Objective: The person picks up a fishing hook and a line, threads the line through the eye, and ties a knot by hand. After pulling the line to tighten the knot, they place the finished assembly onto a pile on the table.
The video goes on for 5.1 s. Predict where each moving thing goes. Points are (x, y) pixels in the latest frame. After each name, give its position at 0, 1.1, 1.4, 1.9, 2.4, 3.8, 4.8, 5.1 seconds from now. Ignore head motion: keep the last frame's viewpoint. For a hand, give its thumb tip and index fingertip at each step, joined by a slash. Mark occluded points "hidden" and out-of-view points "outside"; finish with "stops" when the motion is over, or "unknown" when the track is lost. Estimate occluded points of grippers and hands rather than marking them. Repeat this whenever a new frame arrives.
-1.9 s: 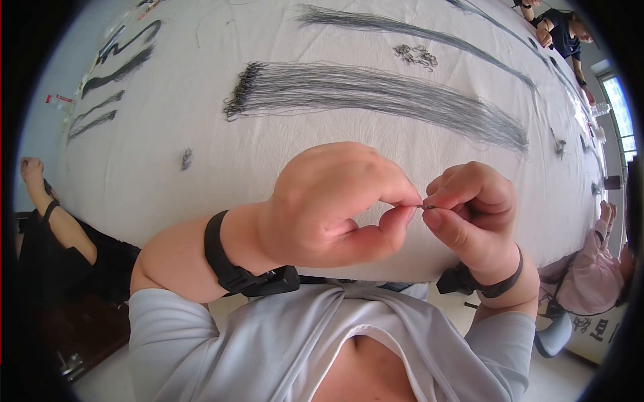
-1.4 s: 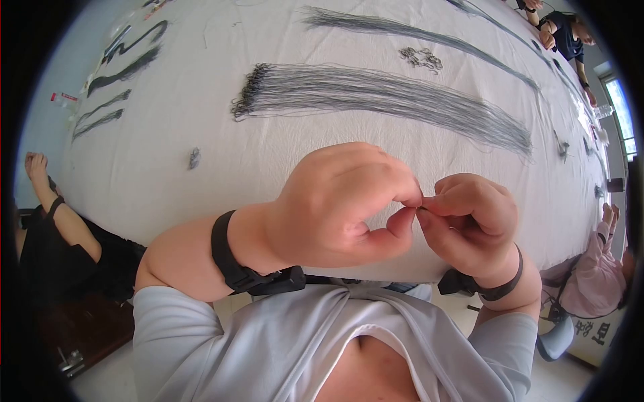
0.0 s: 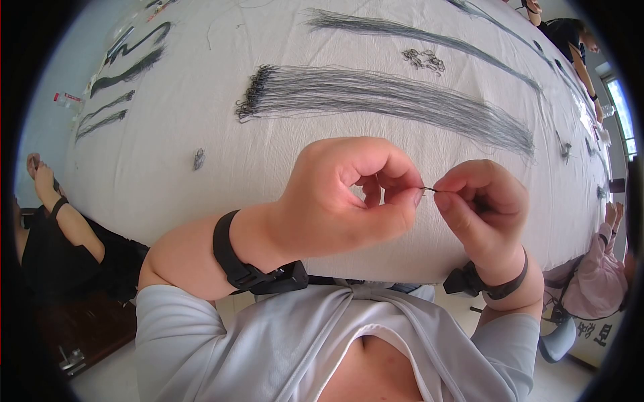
small dark fishing hook: (428, 189) (424, 180) (422, 188) (419, 189) (424, 187) (435, 208) (427, 199) (425, 197)
thin curly gray fishing line: (423, 192) (418, 185) (419, 191) (419, 190) (419, 189) (429, 207) (421, 197) (419, 195)
left hand: (401, 198)/(408, 191) (395, 191)/(403, 183) (397, 198)/(402, 193) (397, 201)/(403, 196) (403, 199)/(402, 192) (397, 199)/(429, 202) (395, 198)/(412, 194) (393, 199)/(407, 192)
right hand: (441, 198)/(443, 187) (437, 193)/(436, 175) (431, 196)/(437, 184) (431, 195)/(436, 188) (435, 197)/(438, 185) (437, 220)/(442, 199) (436, 208)/(439, 197) (437, 208)/(436, 193)

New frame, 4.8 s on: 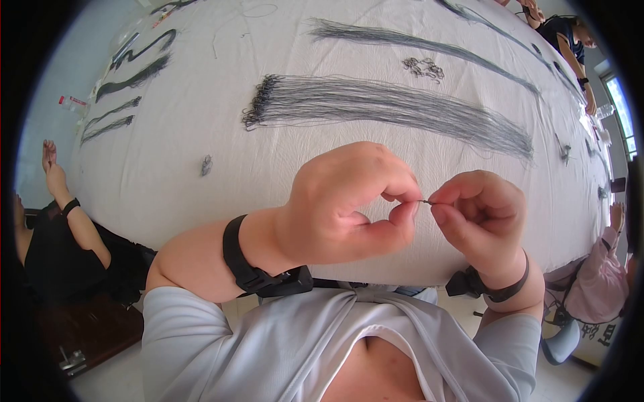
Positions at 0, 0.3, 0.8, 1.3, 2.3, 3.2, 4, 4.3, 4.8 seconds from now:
thin curly gray fishing line: (420, 201) (418, 199) (420, 201) (422, 202) (426, 167) (392, 153) (398, 322) (389, 231) (329, 209)
left hand: (396, 202)/(411, 198) (393, 203)/(406, 196) (395, 203)/(412, 195) (399, 198)/(416, 193) (408, 164)/(412, 161) (329, 68)/(341, 71) (382, 310)/(384, 304) (303, 266)/(313, 267) (205, 273)/(209, 252)
right hand: (435, 211)/(437, 200) (435, 211)/(434, 197) (437, 214)/(434, 199) (437, 208)/(432, 197) (445, 161)/(443, 169) (416, 176)/(412, 182) (455, 292)/(463, 266) (479, 170)/(469, 155) (418, 176)/(412, 171)

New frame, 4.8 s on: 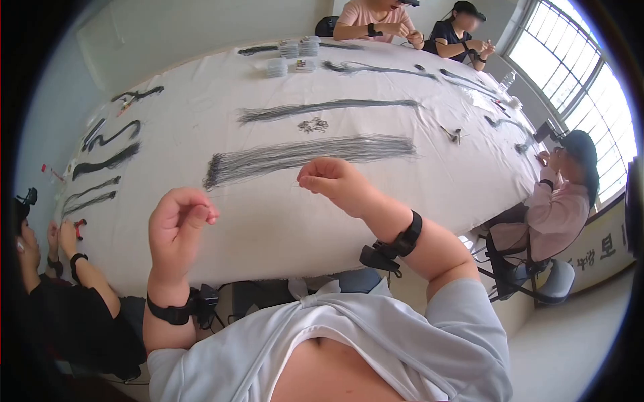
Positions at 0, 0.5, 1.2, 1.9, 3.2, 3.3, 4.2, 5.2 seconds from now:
small dark fishing hook: hidden hidden hidden hidden (278, 168) (279, 166) (277, 183) (284, 179)
thin curly gray fishing line: (252, 199) (241, 195) (241, 192) (287, 172) (275, 169) (276, 169) (274, 188) (282, 185)
left hand: (203, 207)/(204, 206) (207, 191)/(206, 191) (202, 185)/(208, 184) (281, 168)/(287, 166) (264, 163)/(268, 162) (263, 164)/(268, 162) (277, 170)/(280, 173) (278, 183)/(278, 186)
right hand: (302, 183)/(300, 184) (286, 196)/(287, 192) (273, 194)/(273, 194) (274, 186)/(274, 178) (288, 164)/(286, 172) (286, 167)/(287, 171) (283, 184)/(278, 176) (290, 175)/(288, 165)

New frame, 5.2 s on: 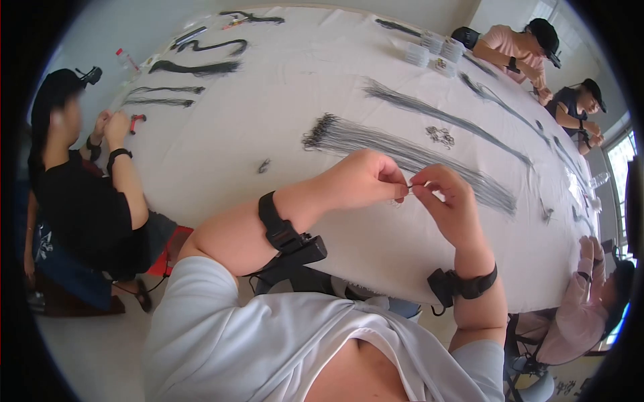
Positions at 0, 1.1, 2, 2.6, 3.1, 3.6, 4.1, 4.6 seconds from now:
long thin gray fishing line: hidden hidden (366, 84) (371, 74) (340, 42) (354, 24) (398, 43) hidden
left hand: (404, 190)/(399, 191) (359, 141)/(354, 134) (331, 98)/(336, 106) (321, 88)/(327, 93) (337, 68)/(330, 64) (375, 38)/(375, 41) (359, 52)/(359, 53) (349, 38)/(350, 40)
right hand: (420, 188)/(422, 175) (460, 118)/(463, 120) (367, 81)/(371, 78) (357, 38)/(361, 40) (335, 21)/(338, 21) (345, 6)/(349, 9) (435, 26)/(432, 28) (605, 303)/(598, 289)

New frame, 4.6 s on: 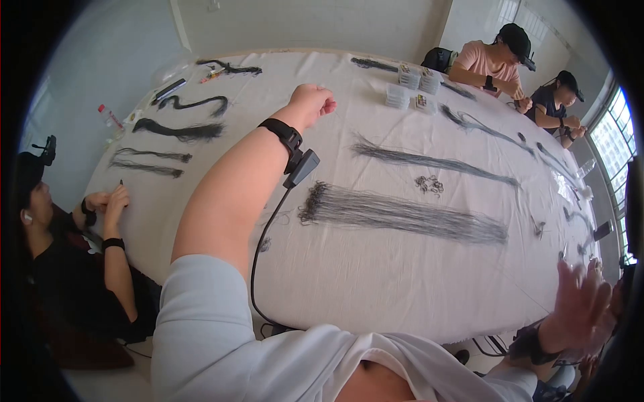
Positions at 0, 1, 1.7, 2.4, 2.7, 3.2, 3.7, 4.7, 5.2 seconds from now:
thin curly gray fishing line: hidden hidden hidden (272, 214) (274, 213) (270, 205) (259, 224) (263, 235) (268, 242)
long thin gray fishing line: hidden hidden hidden (430, 270) (428, 271) (417, 302) (431, 297) (458, 286) (457, 285)
left hand: (331, 94)/(332, 96) (364, 127)/(366, 129) (403, 181)/(400, 166) (264, 222)/(260, 205) (276, 230)/(261, 206) (259, 212)/(254, 209) (257, 239)/(255, 221) (259, 240)/(259, 233) (263, 250)/(263, 243)

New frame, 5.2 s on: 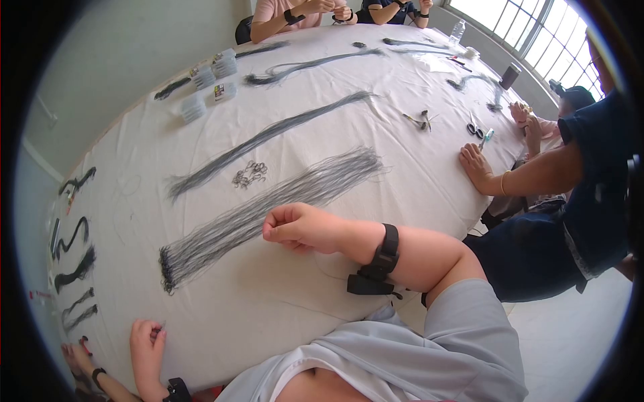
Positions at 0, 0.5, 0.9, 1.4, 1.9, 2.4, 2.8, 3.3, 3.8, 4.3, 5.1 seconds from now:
thin curly gray fishing line: (162, 326) (162, 350) (156, 360) (132, 358) (154, 359) (155, 352) stops
long thin gray fishing line: (320, 269) (318, 269) (320, 269) hidden hidden hidden (303, 284) (300, 292) (328, 303) (329, 301) (259, 283)
small tangled wad of gray line: (162, 328) (162, 328) (162, 328) (162, 328) (156, 368) (157, 362) stops
small dark fishing hook: hidden hidden hidden hidden hidden hidden hidden hidden (258, 179) (261, 180) (233, 259)
left hand: (161, 335)/(156, 331) (158, 356)/(156, 354) (156, 367)/(152, 365) (134, 363)/(130, 360) (159, 375)/(151, 364) (151, 377)/(136, 362) (198, 298)/(192, 281) (210, 248)/(217, 244) (215, 253)/(217, 244) (216, 253)/(218, 245) (229, 267)/(234, 260)
right hand: (265, 235)/(271, 237) (265, 235)/(270, 238) (265, 235)/(269, 237) (266, 233)/(270, 233) (264, 231)/(268, 230) (267, 232)/(271, 231) (269, 232)/(273, 231) (248, 174)/(254, 172) (262, 180)/(266, 176) (265, 180)/(269, 173) (234, 256)/(239, 256)

